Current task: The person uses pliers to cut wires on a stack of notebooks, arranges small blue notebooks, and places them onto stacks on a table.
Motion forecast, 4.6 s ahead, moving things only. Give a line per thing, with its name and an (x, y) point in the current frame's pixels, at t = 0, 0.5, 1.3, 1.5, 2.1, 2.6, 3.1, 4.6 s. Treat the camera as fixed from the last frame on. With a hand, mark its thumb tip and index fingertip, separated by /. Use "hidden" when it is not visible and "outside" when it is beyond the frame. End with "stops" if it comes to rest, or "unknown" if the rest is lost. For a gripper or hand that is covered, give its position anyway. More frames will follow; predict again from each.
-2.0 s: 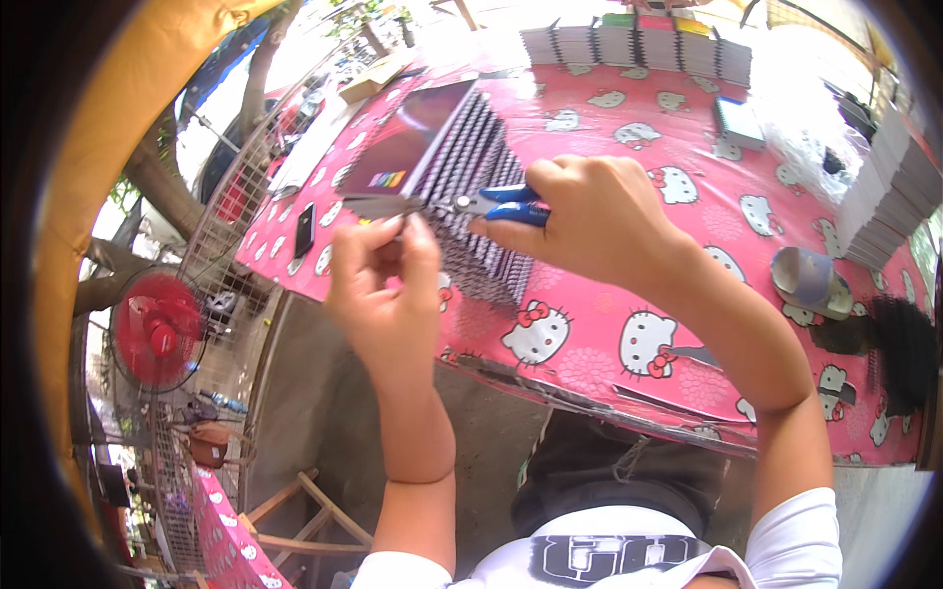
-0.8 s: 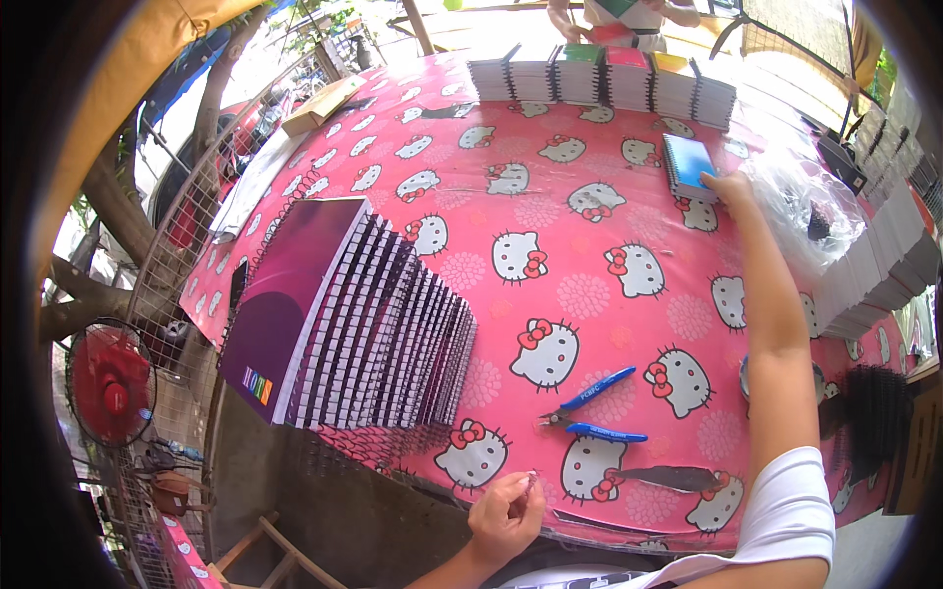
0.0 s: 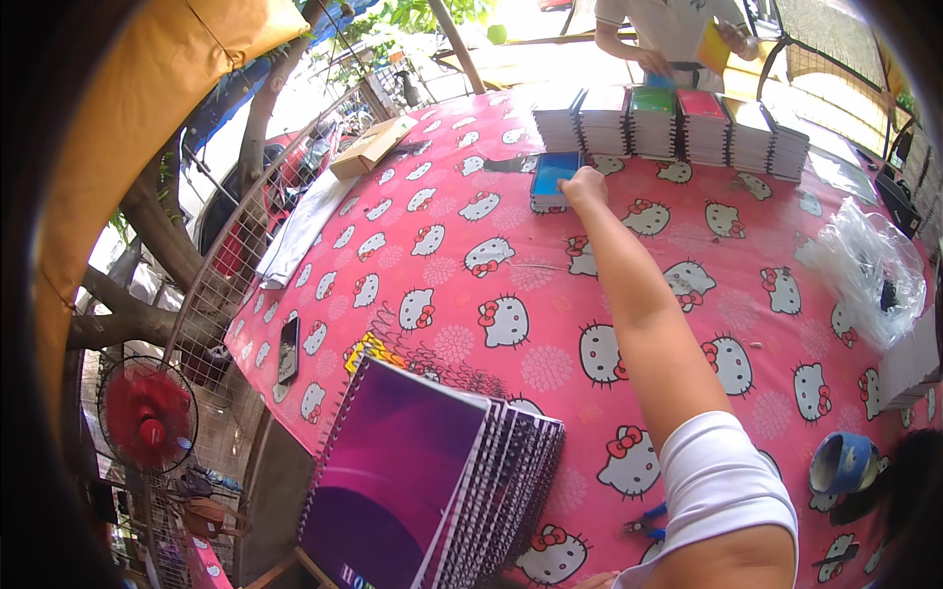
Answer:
blue-handled cutting pliers: (648, 524) (648, 524) (648, 524) (648, 524) (634, 505) (510, 579) (533, 545) (555, 549)
left hand: (625, 579)/(616, 569) (628, 587)/(621, 574) (623, 580)/(629, 569) (574, 583)/(580, 566) outside outside/(410, 580) (430, 577)/(407, 576) (442, 575)/(400, 561)
right hand: (556, 183)/(577, 183) (597, 181)/(576, 159) unknown

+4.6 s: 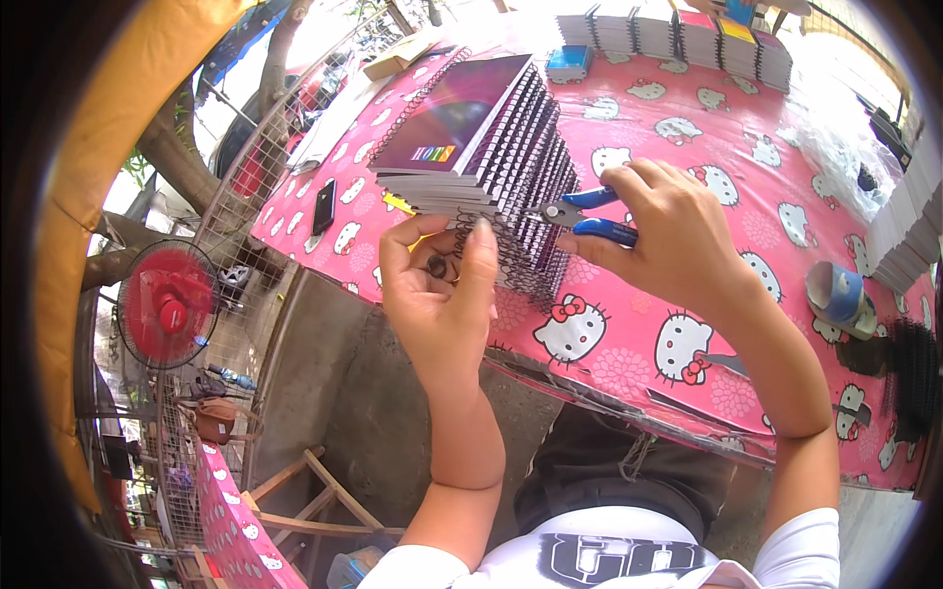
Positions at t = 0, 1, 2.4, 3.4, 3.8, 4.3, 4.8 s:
blue-handled cutting pliers: (581, 215) (558, 231) (567, 243) (585, 252) (583, 257) (566, 265) (568, 272)
bunch of black wire clippings: (439, 267) (458, 272) (462, 286) (480, 285) (483, 288) stops
left hand: (482, 228)/(444, 221) (499, 240)/(467, 235) (499, 255)/(478, 249) (513, 262)/(482, 256) (518, 271)/(482, 258) stops
right hand: (562, 236)/(616, 198) (556, 255)/(603, 216) (565, 270)/(613, 235) (577, 275)/(617, 237) (572, 280)/(614, 244) (565, 287)/(604, 253) (568, 297)/(607, 266)

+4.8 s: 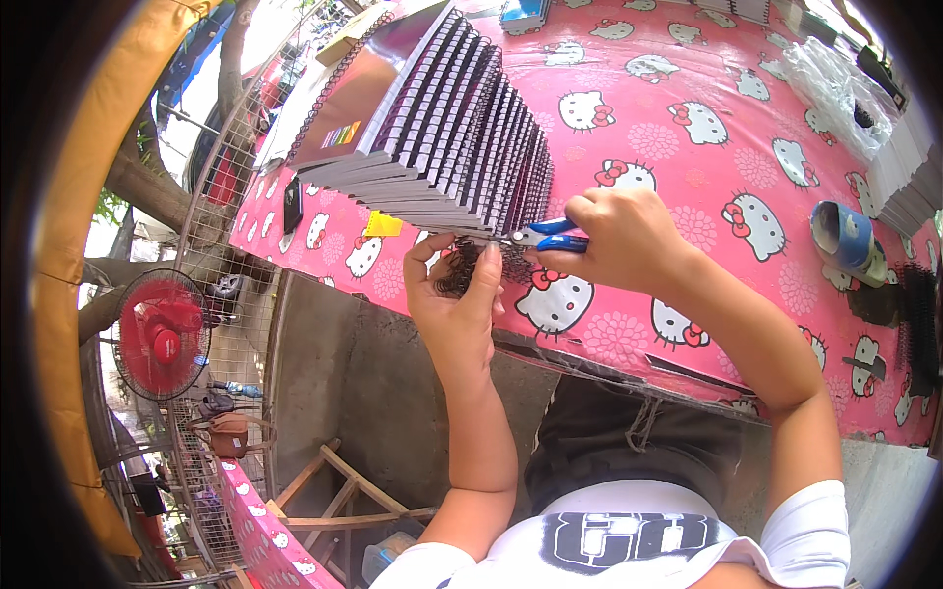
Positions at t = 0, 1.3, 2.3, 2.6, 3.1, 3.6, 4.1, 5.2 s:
blue-handled cutting pliers: (544, 236) (556, 242) (577, 240) (564, 251) (578, 241) (562, 245) (576, 246) (564, 254)
bunch of black wire clippings: (458, 271) (471, 278) (470, 282) (469, 284) (483, 283) (494, 282) (498, 280) (508, 279)
left hand: (489, 247)/(447, 236) (505, 258)/(461, 250) (503, 263)/(465, 255) (506, 263)/(466, 255) (519, 271)/(478, 260) (529, 273)/(489, 259) (531, 270)/(496, 260) (532, 274)/(499, 264)
right hand: (548, 262)/(589, 223) (561, 269)/(591, 227) (568, 256)/(603, 224) (571, 276)/(604, 243) (574, 257)/(605, 224) (569, 265)/(593, 222) (582, 264)/(603, 218) (573, 270)/(603, 242)

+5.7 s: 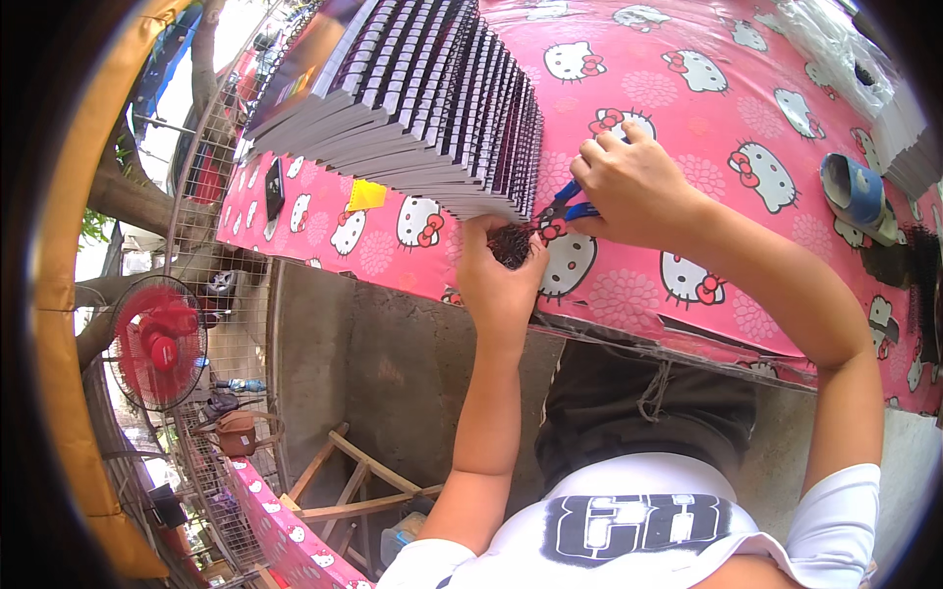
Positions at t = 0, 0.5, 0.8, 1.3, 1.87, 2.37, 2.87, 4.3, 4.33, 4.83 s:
blue-handled cutting pliers: (564, 206) (659, 165) (743, 125) (755, 192) (743, 123) (519, 92) (483, 124) (505, 131) (499, 125) (522, 131)
bunch of black wire clippings: (510, 244) (530, 256) (688, 167) (851, 36) hidden hidden hidden hidden hidden hidden
left hand: (535, 238)/(502, 226) (556, 251)/(529, 233) (717, 162)/(707, 148) unknown
right hand: (575, 222)/(594, 172) (648, 179)/(668, 186) (757, 99)/(716, 122) (746, 100)/(705, 123) (757, 129)/(727, 126) (531, 140)/(522, 42) (500, 102)/(513, 134) (524, 157)/(518, 76) (514, 152)/(513, 71) (534, 162)/(524, 82)

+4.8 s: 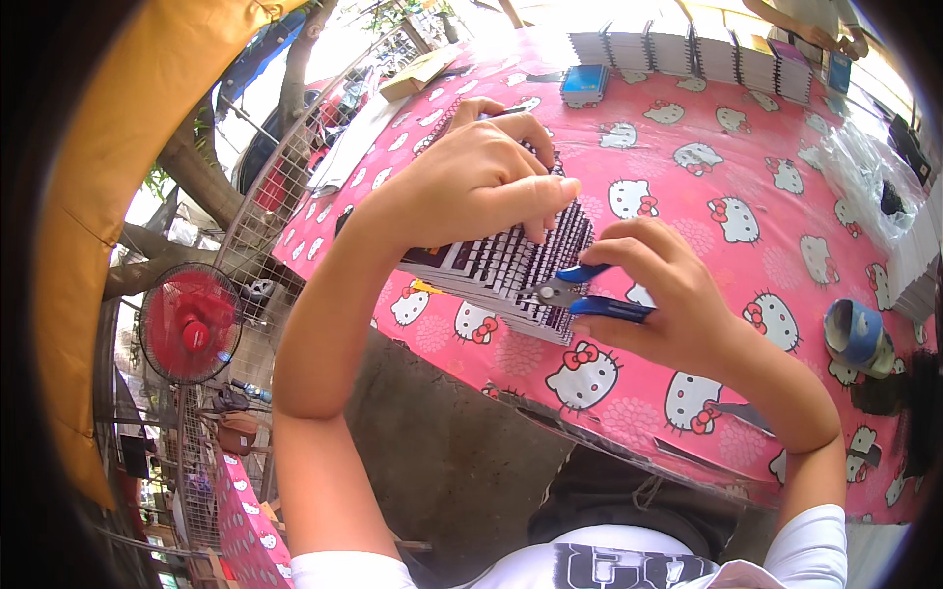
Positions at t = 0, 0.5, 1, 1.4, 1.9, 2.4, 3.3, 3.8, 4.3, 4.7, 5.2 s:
blue-handled cutting pliers: (579, 294) (585, 298) (571, 311) (598, 307) (566, 295) (563, 299) (565, 294) (576, 292) (573, 297) (586, 300) (571, 304)
left hand: (558, 190)/(529, 231) (550, 221)/(518, 230) (550, 217)/(522, 227) (490, 303)/(577, 260) (472, 285)/(521, 266) (476, 286)/(518, 261) (477, 286)/(523, 265) (479, 286)/(527, 262) (475, 285)/(525, 264) (484, 281)/(532, 273) (479, 286)/(527, 273)
right hand: (583, 318)/(589, 258) (583, 328)/(595, 275) (570, 297)/(580, 311) (597, 335)/(611, 285) (575, 320)/(586, 265) (585, 311)/(592, 279) (584, 310)/(587, 272) (594, 311)/(601, 268) (584, 318)/(596, 269) (579, 328)/(594, 292) (578, 329)/(582, 281)

